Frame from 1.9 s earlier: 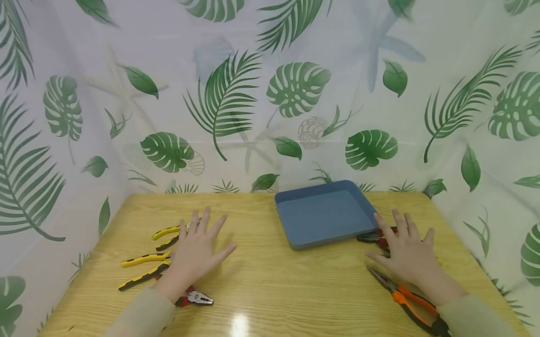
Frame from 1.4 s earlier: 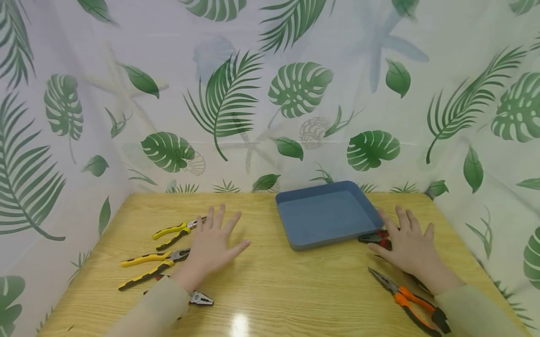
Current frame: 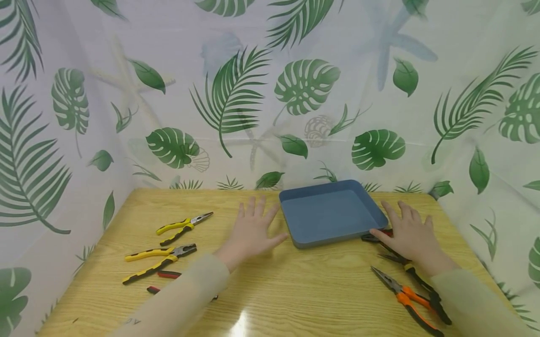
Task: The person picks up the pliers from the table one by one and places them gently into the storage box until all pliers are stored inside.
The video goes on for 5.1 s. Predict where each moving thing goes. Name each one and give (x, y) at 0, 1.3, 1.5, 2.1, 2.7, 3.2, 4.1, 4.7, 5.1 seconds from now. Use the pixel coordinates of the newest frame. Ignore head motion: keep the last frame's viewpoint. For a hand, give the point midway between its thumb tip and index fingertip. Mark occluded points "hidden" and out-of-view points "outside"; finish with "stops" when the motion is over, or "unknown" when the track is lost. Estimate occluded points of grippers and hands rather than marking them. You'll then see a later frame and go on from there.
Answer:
blue plastic tray: (332, 213) (332, 213) (332, 213) (321, 213) (311, 215) (304, 217) (292, 222) (286, 226) (283, 229)
right hand: (375, 212) (373, 213) (372, 214) (364, 215) (356, 219) (350, 224) (342, 234) (337, 240) (336, 245)

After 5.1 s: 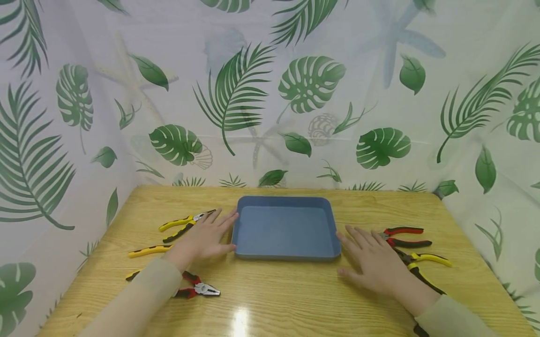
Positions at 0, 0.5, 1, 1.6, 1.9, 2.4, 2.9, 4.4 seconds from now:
right hand: (339, 244) (341, 249) (342, 250) (342, 251) (342, 250) (343, 248) (345, 245) (367, 230)

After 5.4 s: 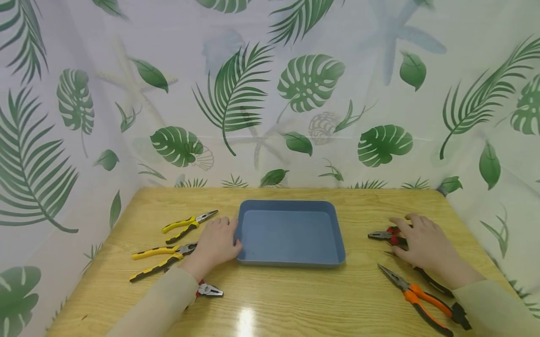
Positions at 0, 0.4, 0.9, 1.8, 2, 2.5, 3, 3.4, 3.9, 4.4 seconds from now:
red and black combination pliers: (393, 236) (393, 236) (393, 236) (392, 233) (392, 233) (392, 233) (393, 234) (393, 234) (395, 231) (398, 223)
right hand: (387, 228) (391, 229) (391, 231) (389, 229) (389, 230) (392, 230) (395, 228) (395, 229) (396, 226) (398, 220)

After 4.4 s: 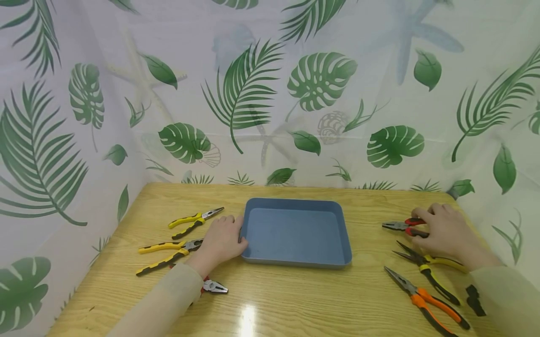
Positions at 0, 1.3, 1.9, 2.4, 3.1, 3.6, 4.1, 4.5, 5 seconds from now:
red and black combination pliers: (410, 227) (396, 219) (385, 214) (372, 213) (356, 213) (345, 214) (333, 215) (325, 215) (318, 216)
right hand: (407, 223) (394, 216) (385, 211) (373, 210) (358, 210) (349, 211) (338, 211) (330, 211) (323, 212)

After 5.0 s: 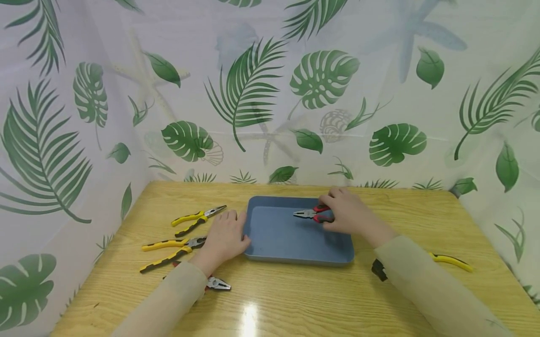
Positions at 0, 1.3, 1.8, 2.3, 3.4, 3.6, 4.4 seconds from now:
red and black combination pliers: (320, 214) (302, 223) stops
right hand: (325, 210) (309, 218) (306, 210) (307, 205) (331, 208) (336, 209) (352, 211)

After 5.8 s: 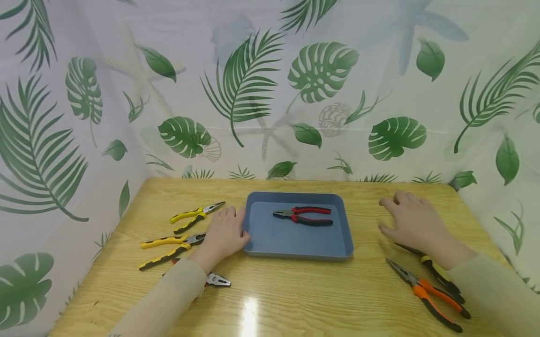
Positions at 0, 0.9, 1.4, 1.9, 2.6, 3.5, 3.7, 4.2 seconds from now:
right hand: (378, 211) (399, 218) (409, 223) (416, 230) (418, 239) (423, 251) stops

